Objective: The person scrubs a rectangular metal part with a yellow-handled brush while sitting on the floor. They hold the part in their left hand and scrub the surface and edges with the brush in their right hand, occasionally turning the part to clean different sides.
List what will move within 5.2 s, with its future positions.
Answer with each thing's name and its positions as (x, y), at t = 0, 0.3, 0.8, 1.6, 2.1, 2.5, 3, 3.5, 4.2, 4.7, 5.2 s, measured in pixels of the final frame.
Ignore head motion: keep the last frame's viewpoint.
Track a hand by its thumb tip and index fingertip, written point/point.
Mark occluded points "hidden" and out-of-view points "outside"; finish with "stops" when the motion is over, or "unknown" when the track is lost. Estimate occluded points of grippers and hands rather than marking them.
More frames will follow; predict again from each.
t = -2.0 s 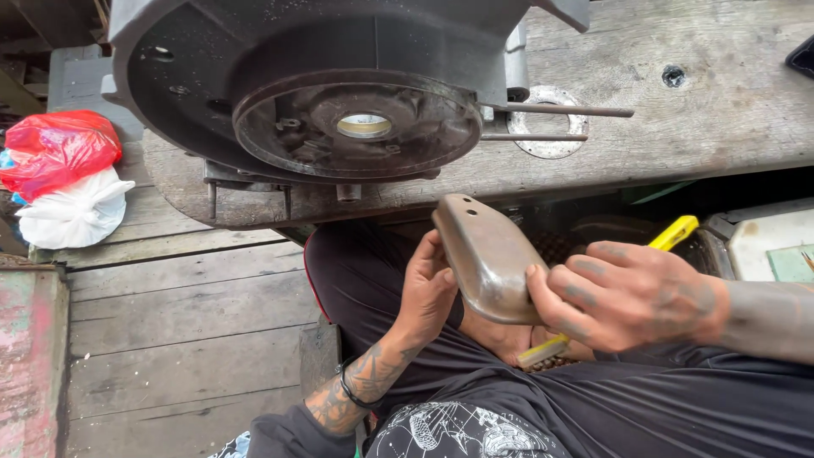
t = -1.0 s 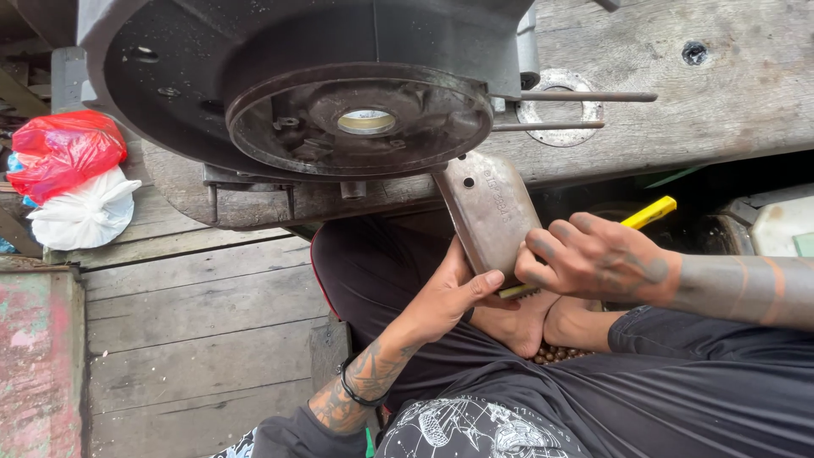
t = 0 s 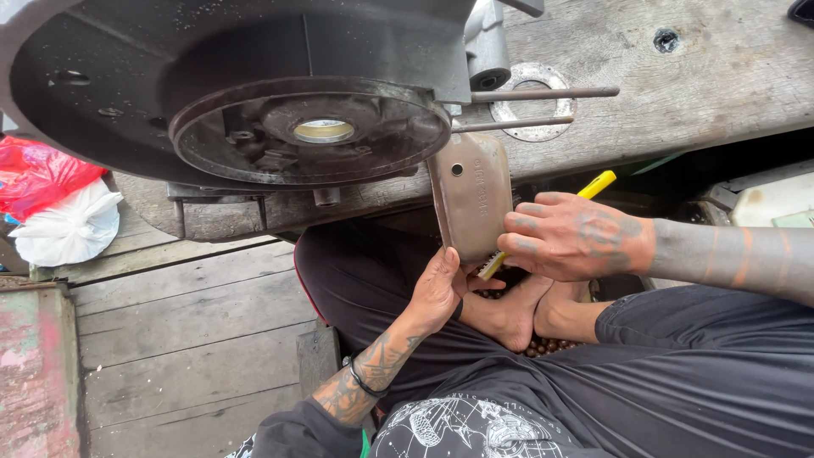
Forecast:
yellow-handled wire brush: (547, 225) (541, 224) (553, 208) (576, 173) (583, 164) (577, 176) (580, 174) (578, 184) (578, 186) (581, 188) (585, 185)
right hand: (509, 255)/(515, 244) (505, 254)/(506, 244) (510, 233)/(515, 228) (522, 185)/(536, 176) (523, 175)/(544, 166) (523, 194)/(540, 182) (524, 187)/(542, 177) (529, 202)/(536, 190) (537, 205)/(531, 195) (538, 208)/(539, 199) (542, 205)/(543, 195)

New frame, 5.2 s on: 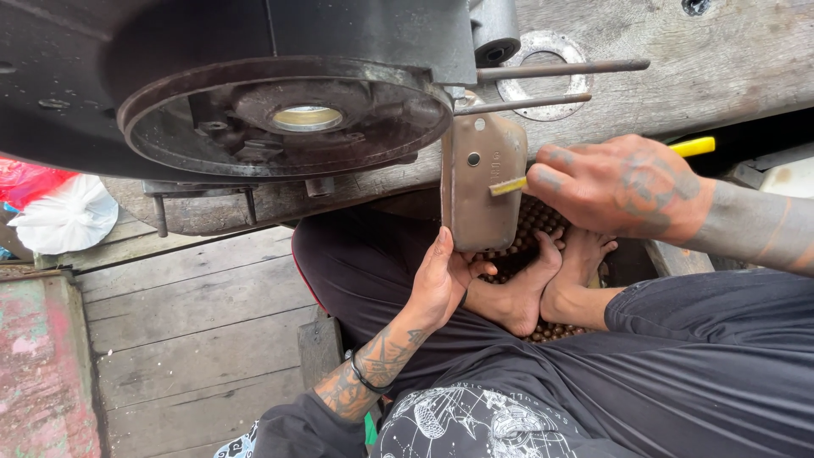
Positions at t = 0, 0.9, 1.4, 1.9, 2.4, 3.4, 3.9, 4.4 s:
yellow-handled wire brush: (602, 167) (602, 157) (574, 174) (566, 184) (564, 190) (560, 184) stops
left hand: (444, 228)/(480, 221) (444, 229)/(482, 224) (469, 249)/(477, 237) (468, 248)/(478, 234) stops
right hand: (554, 189)/(555, 178) (539, 168)/(560, 160) (541, 173)/(550, 170) (535, 170)/(543, 176) (525, 180)/(531, 184) (544, 222)/(509, 210) (537, 224)/(508, 213) (540, 221)/(511, 207)

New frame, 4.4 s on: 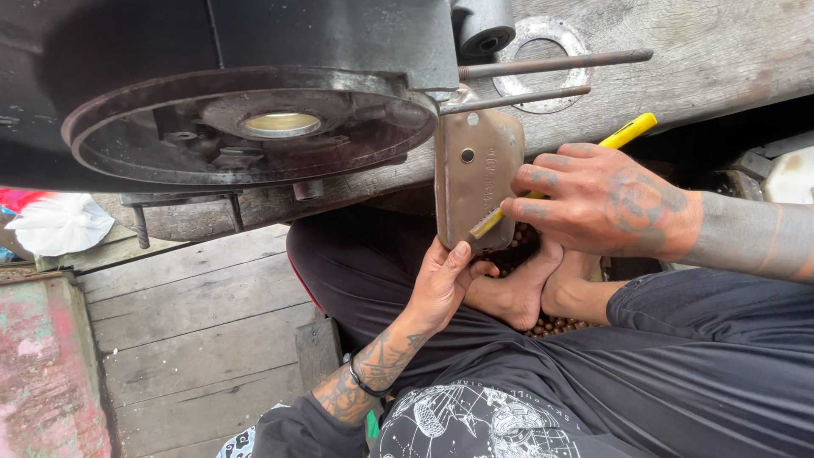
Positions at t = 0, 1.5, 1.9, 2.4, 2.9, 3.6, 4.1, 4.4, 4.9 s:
yellow-handled wire brush: (562, 176) (579, 159) (578, 164) (582, 162) (586, 158) (588, 162) (593, 154) (596, 148) (598, 144)
right hand: (541, 217)/(510, 204) (546, 203)/(516, 186) (544, 208)/(515, 192) (545, 205)/(516, 186) (549, 200)/(520, 181) (551, 203)/(521, 181) (553, 195)/(525, 175) (556, 189)/(528, 169) (555, 182)/(529, 163)

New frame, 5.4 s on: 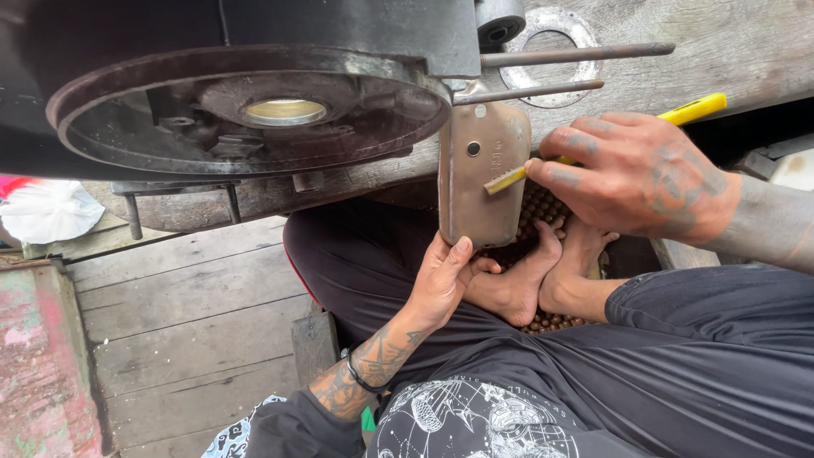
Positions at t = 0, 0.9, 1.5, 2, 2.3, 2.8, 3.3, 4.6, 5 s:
right hand: (561, 184)/(533, 162) (557, 189)/(534, 168) (553, 194)/(529, 167) (553, 201)/(531, 182) (561, 194)/(534, 174) (564, 181)/(539, 161) (565, 170)/(543, 153) (570, 161)/(550, 149) (571, 173)/(546, 153)

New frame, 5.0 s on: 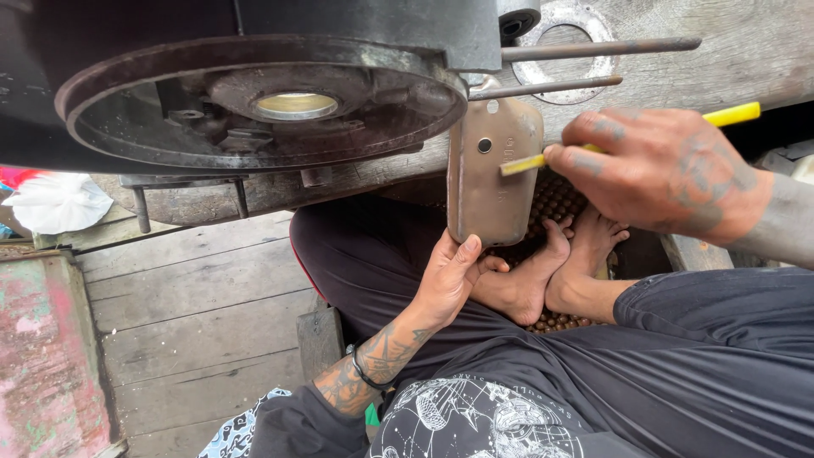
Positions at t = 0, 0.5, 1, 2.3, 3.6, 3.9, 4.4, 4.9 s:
yellow-handled wire brush: (628, 139) (641, 120) (633, 133) (633, 129) (605, 106) (602, 109) (602, 112) (603, 122)
left hand: (475, 241)/(485, 225) (474, 241)/(484, 225) (474, 242)/(485, 226) (475, 241)/(486, 223) (462, 231)/(472, 209) (462, 231)/(471, 207) (464, 229)/(469, 206) (471, 231)/(471, 204)
right hand: (583, 172)/(558, 151) (581, 135)/(574, 130) (582, 151)/(570, 144) (585, 151)/(567, 137) (570, 140)/(559, 119) (567, 139)/(558, 118) (569, 141)/(560, 116) (578, 134)/(573, 120)

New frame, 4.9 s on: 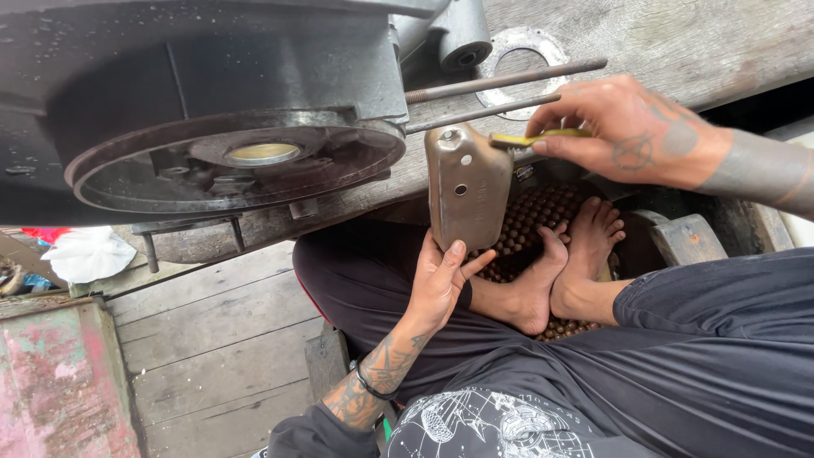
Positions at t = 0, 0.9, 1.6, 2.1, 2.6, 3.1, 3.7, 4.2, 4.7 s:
yellow-handled wire brush: (566, 135) (558, 177) (574, 190) (572, 187) (567, 187) (571, 180) (570, 206) (571, 192) (569, 196)
right hand: (543, 149)/(539, 136) (530, 184)/(523, 170) (529, 192)/(528, 185) (523, 189)/(521, 177) (520, 188)/(518, 176) (535, 179)/(539, 168) (523, 202)/(530, 189) (524, 187)/(535, 179) (522, 185)/(535, 174)

